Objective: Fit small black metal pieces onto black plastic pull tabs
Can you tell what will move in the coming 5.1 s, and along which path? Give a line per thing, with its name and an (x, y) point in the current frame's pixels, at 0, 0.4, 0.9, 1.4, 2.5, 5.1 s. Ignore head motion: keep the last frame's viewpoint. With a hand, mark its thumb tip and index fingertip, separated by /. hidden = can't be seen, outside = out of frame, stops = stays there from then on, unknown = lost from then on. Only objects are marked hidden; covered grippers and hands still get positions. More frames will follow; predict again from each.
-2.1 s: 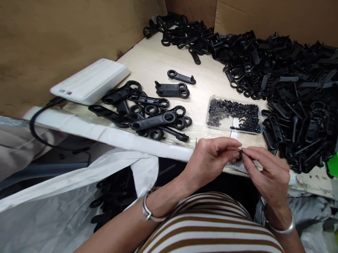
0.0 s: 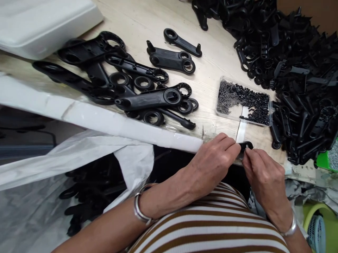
black plastic pull tab: (243, 147) (243, 146) (243, 147) (243, 147) (250, 146) hidden
black plastic pull tab: (149, 100) (149, 100) (149, 100) (149, 100) (149, 100) (166, 97)
left hand: (234, 151)/(234, 157) (232, 152)/(235, 157) (231, 152)/(236, 157) (232, 152)/(236, 157) (241, 151)/(247, 154) (188, 94)/(188, 81)
right hand: (247, 155)/(243, 153) (249, 156)/(244, 151) (251, 151)/(248, 152) (250, 151)/(247, 154) (256, 151)/(259, 137) unknown

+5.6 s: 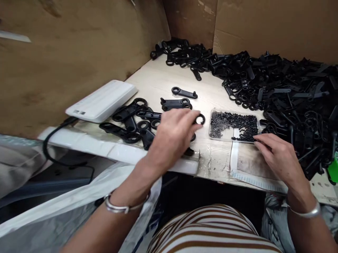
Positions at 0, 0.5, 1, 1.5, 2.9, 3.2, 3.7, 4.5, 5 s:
black plastic pull tab: (192, 121) (203, 157) (218, 153) (219, 148) (226, 154) (225, 155) (226, 155) (226, 161) (226, 161)
left hand: (202, 126)/(202, 116) (227, 162)/(233, 160) (208, 156)/(217, 146) (207, 148)/(216, 144) (218, 159)/(219, 160) (219, 159)/(219, 159) (219, 159)/(220, 160) (214, 143)/(214, 147) (223, 122)/(223, 130)
right hand: (257, 142)/(252, 137) (243, 131)/(243, 134) (242, 132)/(242, 134) (241, 133)/(240, 135) (234, 157)/(235, 165) (235, 157)/(236, 166) (235, 157)/(233, 163) (241, 131)/(239, 136) (249, 135)/(244, 137)

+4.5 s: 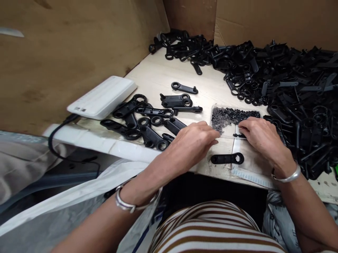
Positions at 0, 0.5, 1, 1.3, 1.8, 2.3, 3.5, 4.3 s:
black plastic pull tab: (227, 159) (227, 159) (227, 159) (227, 159) (227, 159) (227, 159) (232, 159) (236, 160)
small black metal pin: hidden hidden (248, 136) (247, 134) (240, 133) (238, 136) (245, 146) (240, 159)
tiny metal spring: hidden hidden hidden (231, 124) (234, 129) (236, 134) (243, 145) hidden
left hand: (215, 140)/(215, 144) (224, 118)/(224, 126) (226, 122)/(228, 126) (229, 126)/(231, 124) (235, 133)/(232, 129) (241, 138)/(236, 133) (232, 155)/(236, 152) (225, 164)/(231, 166)
right hand: (243, 128)/(242, 133) (251, 132)/(246, 133) (248, 138)/(247, 137) (248, 136)/(246, 132) (241, 135)/(239, 131) (238, 138)/(236, 135) (245, 147)/(243, 149) (244, 165)/(241, 165)

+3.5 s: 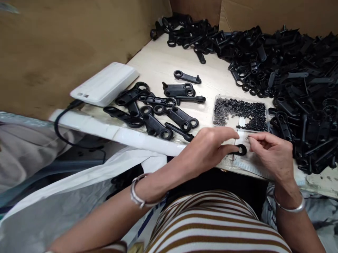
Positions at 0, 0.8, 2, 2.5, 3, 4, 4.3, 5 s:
small black metal pin: (248, 138) (243, 151) hidden hidden hidden hidden hidden hidden
left hand: (235, 146)/(239, 143) (227, 154)/(233, 157) (227, 154)/(235, 156) (229, 154)/(236, 152) (231, 155)/(238, 152) (230, 158)/(239, 159) (228, 161)/(238, 160) (232, 162)/(230, 167)
right hand: (249, 139)/(246, 140) (246, 156)/(243, 157) (244, 155)/(243, 163) (246, 153)/(244, 156) (245, 152)/(243, 155) (251, 156)/(243, 160) (243, 151)/(245, 159) (247, 155)/(242, 160)

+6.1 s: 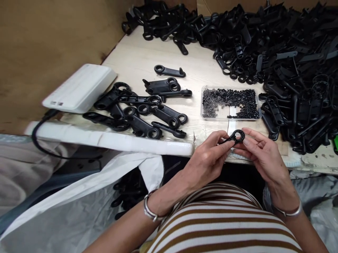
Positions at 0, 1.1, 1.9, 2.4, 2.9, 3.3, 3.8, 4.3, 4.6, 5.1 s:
black plastic pull tab: (232, 138) (235, 140) (243, 143) (292, 89) hidden hidden hidden hidden hidden hidden
black plastic pull tab: (173, 114) (173, 114) (173, 114) (173, 114) (173, 116) (197, 128) (199, 129) (192, 126) (188, 123) (188, 123)
black plastic pull tab: (165, 117) (165, 117) (165, 117) (165, 117) (167, 122) (193, 134) (197, 136) (206, 139) stops
left hand: (228, 149)/(239, 144) (233, 148)/(242, 133) (223, 153)/(230, 133) (146, 119)/(156, 116) (173, 116)/(181, 115) (203, 131)/(199, 131) (203, 134)/(205, 140) (213, 117)/(217, 121) (230, 106)/(231, 109) (230, 104)/(237, 104)
right hand: (244, 138)/(242, 130) (237, 139)/(237, 129) (248, 137)/(244, 118) (292, 97)/(290, 86) unknown

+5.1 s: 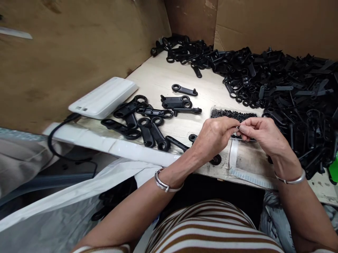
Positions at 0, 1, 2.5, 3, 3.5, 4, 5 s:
black plastic pull tab: (198, 140) (198, 140) (198, 140) (198, 140) (198, 140) (198, 140) (205, 146)
tiny metal spring: (238, 128) (236, 123) (236, 139) (240, 141) (239, 145) (239, 147) (242, 148)
left hand: (236, 127)/(242, 128) (234, 123)/(235, 126) (236, 143)/(235, 140) (243, 148)/(240, 141) (239, 150)/(240, 136) (233, 147)/(244, 139) (211, 143)/(219, 140)
right hand: (236, 128)/(239, 133) (236, 123)/(236, 125) (252, 137)/(251, 133) (248, 146)/(248, 140) (242, 149)/(245, 143) (243, 149)/(240, 151) (243, 150)/(242, 151)

